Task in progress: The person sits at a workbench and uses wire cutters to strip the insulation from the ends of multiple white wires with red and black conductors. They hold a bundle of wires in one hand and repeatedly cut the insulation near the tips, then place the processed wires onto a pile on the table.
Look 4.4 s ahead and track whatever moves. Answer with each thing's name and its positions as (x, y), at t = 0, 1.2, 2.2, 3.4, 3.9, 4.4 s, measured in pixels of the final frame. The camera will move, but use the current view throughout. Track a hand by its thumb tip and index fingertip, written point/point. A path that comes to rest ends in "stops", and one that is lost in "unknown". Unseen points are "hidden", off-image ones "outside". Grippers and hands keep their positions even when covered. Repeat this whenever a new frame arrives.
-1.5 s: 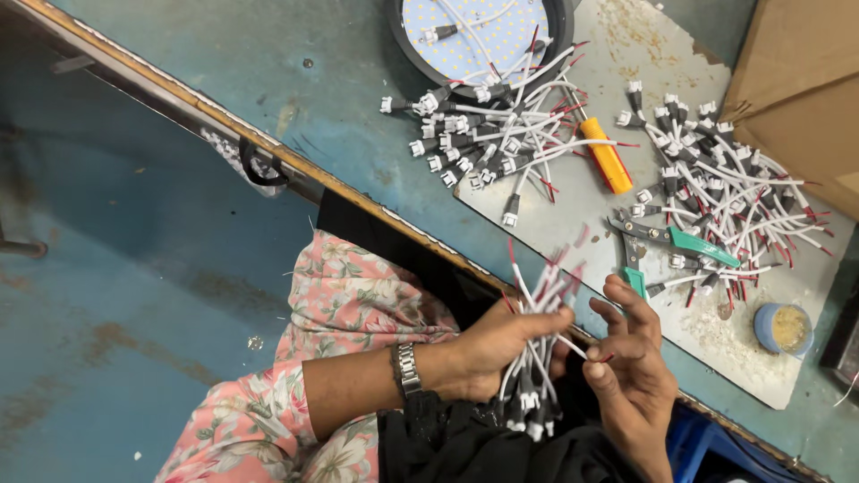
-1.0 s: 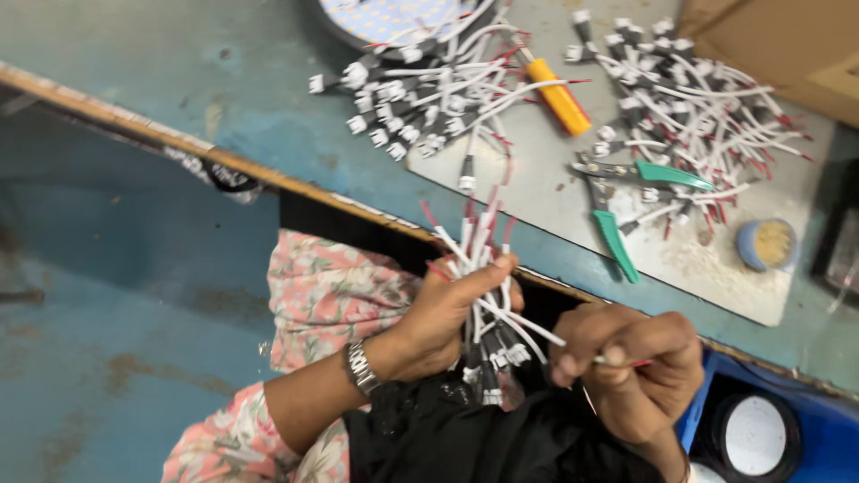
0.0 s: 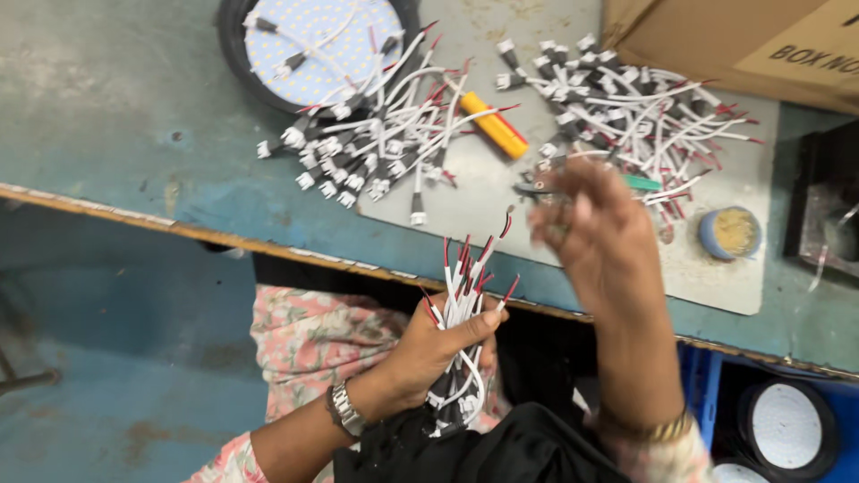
bundle of white connector wires: (460, 329) (524, 348) (449, 308) (484, 312) stops
green-handled wire cutters: (591, 185) (591, 185) (591, 185) (542, 357) (531, 361) (532, 362)
left hand: (494, 314)/(497, 313) (568, 337)/(557, 350) (483, 306)/(481, 307) (524, 321)/(521, 316) (519, 316)/(516, 318) (517, 312)/(508, 321)
right hand: (581, 210)/(575, 164) (575, 339)/(580, 331) (550, 257)/(570, 226) (516, 402)/(513, 311) (532, 419)/(506, 325) (528, 414)/(516, 361)

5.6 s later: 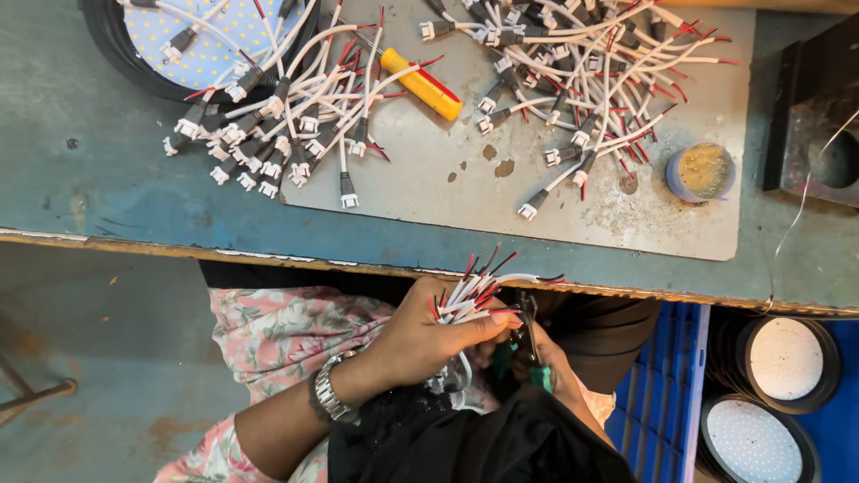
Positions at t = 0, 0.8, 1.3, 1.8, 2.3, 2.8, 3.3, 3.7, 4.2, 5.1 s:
bundle of white connector wires: (463, 309) (466, 305) (468, 307) (467, 306) (467, 305) (467, 307) (374, 320) (447, 307) (460, 286) (452, 292)
green-handled wire cutters: (525, 346) (524, 349) (525, 348) (526, 348) (522, 350) (524, 352) (670, 399) (605, 349) (534, 339) (516, 355)
left hand: (502, 322)/(501, 330) (505, 316)/(497, 323) (508, 315)/(507, 325) (508, 314)/(506, 309) (502, 315)/(499, 327) (501, 318)/(501, 315) (454, 309)/(455, 320) (487, 316)/(482, 313) (503, 283)/(501, 286) (508, 296)/(513, 291)
right hand: (515, 375)/(501, 330) (506, 391)/(501, 338) (511, 397)/(497, 320) (515, 390)/(503, 343) (510, 400)/(487, 335) (523, 400)/(503, 349) (648, 404)/(662, 358) (588, 400)/(582, 329) (504, 391)/(503, 326) (498, 402)/(478, 340)

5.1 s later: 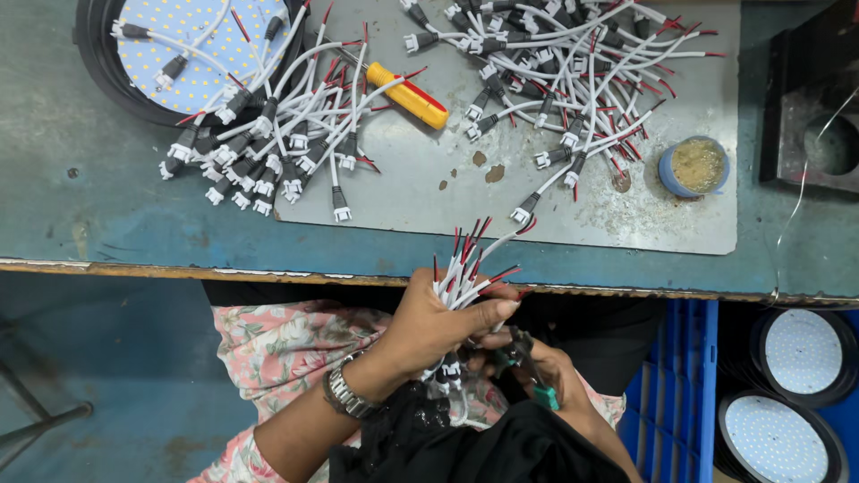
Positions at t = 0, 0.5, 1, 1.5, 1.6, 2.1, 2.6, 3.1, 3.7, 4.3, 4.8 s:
bundle of white connector wires: (454, 302) (461, 303) (460, 295) (469, 305) (468, 302) (470, 303) (375, 298) (461, 317) (460, 316) (461, 313) (477, 331)
green-handled wire cutters: (521, 362) (561, 374) (540, 335) (518, 342) (517, 339) (523, 338) (673, 368) (526, 358) (528, 355) (528, 356) (533, 364)
left hand: (509, 304)/(514, 298) (503, 307)/(496, 312) (500, 300)/(496, 302) (503, 310)/(497, 302) (504, 303)/(498, 286) (503, 308)/(502, 285) (444, 280)/(443, 274) (504, 329)/(498, 336) (501, 315)/(503, 327) (500, 314)/(497, 317) (505, 347)/(507, 353)
right hand: (504, 410)/(482, 348) (524, 400)/(536, 336) (530, 398)/(511, 316) (513, 391)/(494, 306) (507, 385)/(494, 303) (511, 372)/(502, 330) (631, 357)/(655, 319) (495, 415)/(497, 350) (494, 416)/(492, 337) (499, 411)/(497, 337) (566, 361)/(528, 358)

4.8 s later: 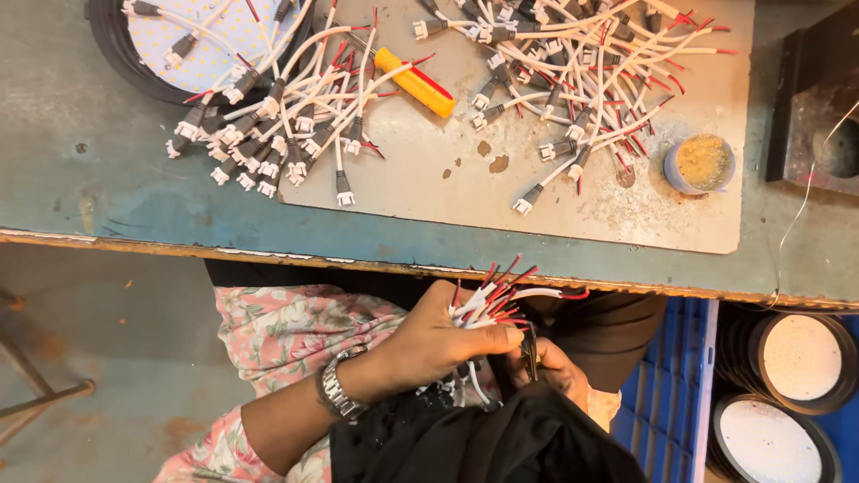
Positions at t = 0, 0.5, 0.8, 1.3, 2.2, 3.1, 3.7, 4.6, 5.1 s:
bundle of white connector wires: (474, 319) (412, 284) (295, 17) (322, 13) (202, 49) (239, 69) (249, 76) outside outside
green-handled wire cutters: (529, 356) (634, 336) (601, 328) (593, 310) (390, 116) (396, 106) (582, 152) (609, 187) (578, 189)
single white connector wire: hidden hidden hidden hidden hidden (315, 104) (464, 162) (518, 186) (498, 190)
left hand: (501, 336)/(503, 342) (445, 288)/(419, 263) (362, 48)/outside (367, 9)/outside (260, 25)/(267, 25) (245, 14)/(283, 43) (267, 29)/(267, 16) outside unknown
right hand: (561, 354)/(523, 350) (618, 371)/(624, 328) (595, 345)/(587, 312) (582, 345)/(575, 303) (411, 203)/(343, 72) (421, 182)/(354, 50) (600, 248)/(544, 105) (627, 267)/(574, 134) (608, 267)/(539, 141)

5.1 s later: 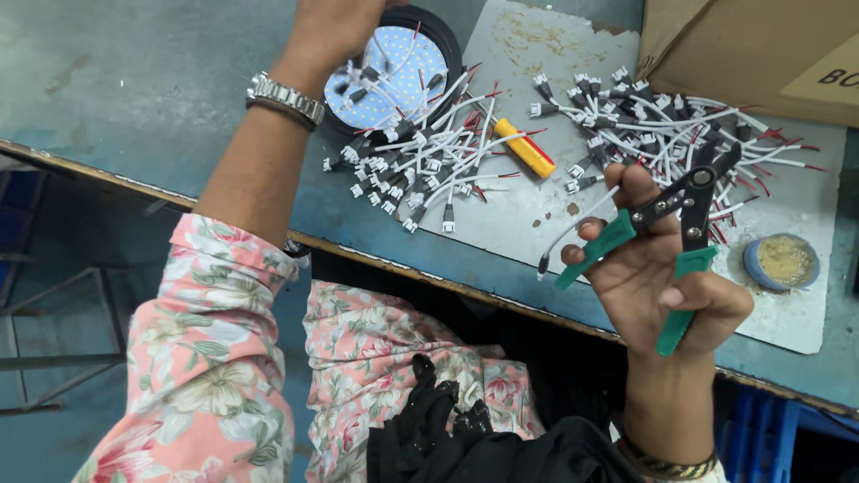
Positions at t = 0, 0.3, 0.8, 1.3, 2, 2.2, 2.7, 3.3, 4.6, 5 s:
bundle of white connector wires: (358, 24) (340, 14) (490, 328) (496, 368) (508, 355) (504, 340) (506, 330) (511, 329) (501, 339) (461, 288)
green-handled wire cutters: (664, 225) (668, 226) (801, 288) (804, 319) (730, 327) (710, 345) (618, 377) (580, 388) (607, 393) (689, 293)
single white connector wire: (585, 216) (582, 214) (705, 247) (707, 276) (648, 287) (634, 306) (563, 349) (540, 335) hidden hidden
small blue tub of flux: (781, 263) (781, 263) (781, 263) (781, 263) (781, 263) (781, 263) (781, 263) (781, 263) (781, 263) (760, 256)
right hand: (687, 304)/(632, 180) (687, 306)/(627, 180) (813, 298)/(790, 237) (797, 399)/(774, 258) (724, 401)/(699, 288) (709, 423)/(676, 301) (631, 440)/(580, 333) (583, 443)/(546, 336) (617, 433)/(582, 333) (639, 313)/(680, 249)

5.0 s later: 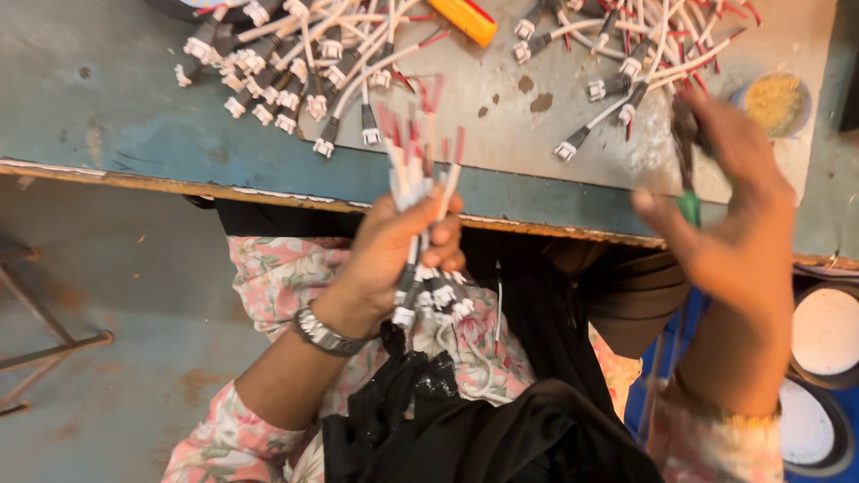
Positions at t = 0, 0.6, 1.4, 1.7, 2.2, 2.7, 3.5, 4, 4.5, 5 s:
bundle of white connector wires: (420, 215) (391, 233) (457, 180) (561, 216) (557, 187) (541, 285) (538, 314) (533, 303) (526, 306) (495, 296)
green-handled wire cutters: (687, 168) (669, 133) stops
small blue tub of flux: (770, 106) (802, 40) stops
left hand: (434, 193)/(453, 207) (401, 203)/(422, 217) (445, 102)/(472, 128) (567, 153)/(585, 183) (597, 177)/(601, 173) (573, 306)/(564, 318) (583, 300)/(591, 319) (574, 287)/(584, 309) (568, 297)/(575, 318) (539, 279)/(539, 265)
right hand: (639, 205)/(692, 114) (497, 321)/(475, 311) (660, 340)/(689, 226) (587, 334)/(619, 283) (618, 277)/(620, 232) (674, 182)/(610, 94) (539, 242)/(496, 225) (678, 175)/(559, 139) (612, 226)/(574, 196) (599, 234)/(602, 226)

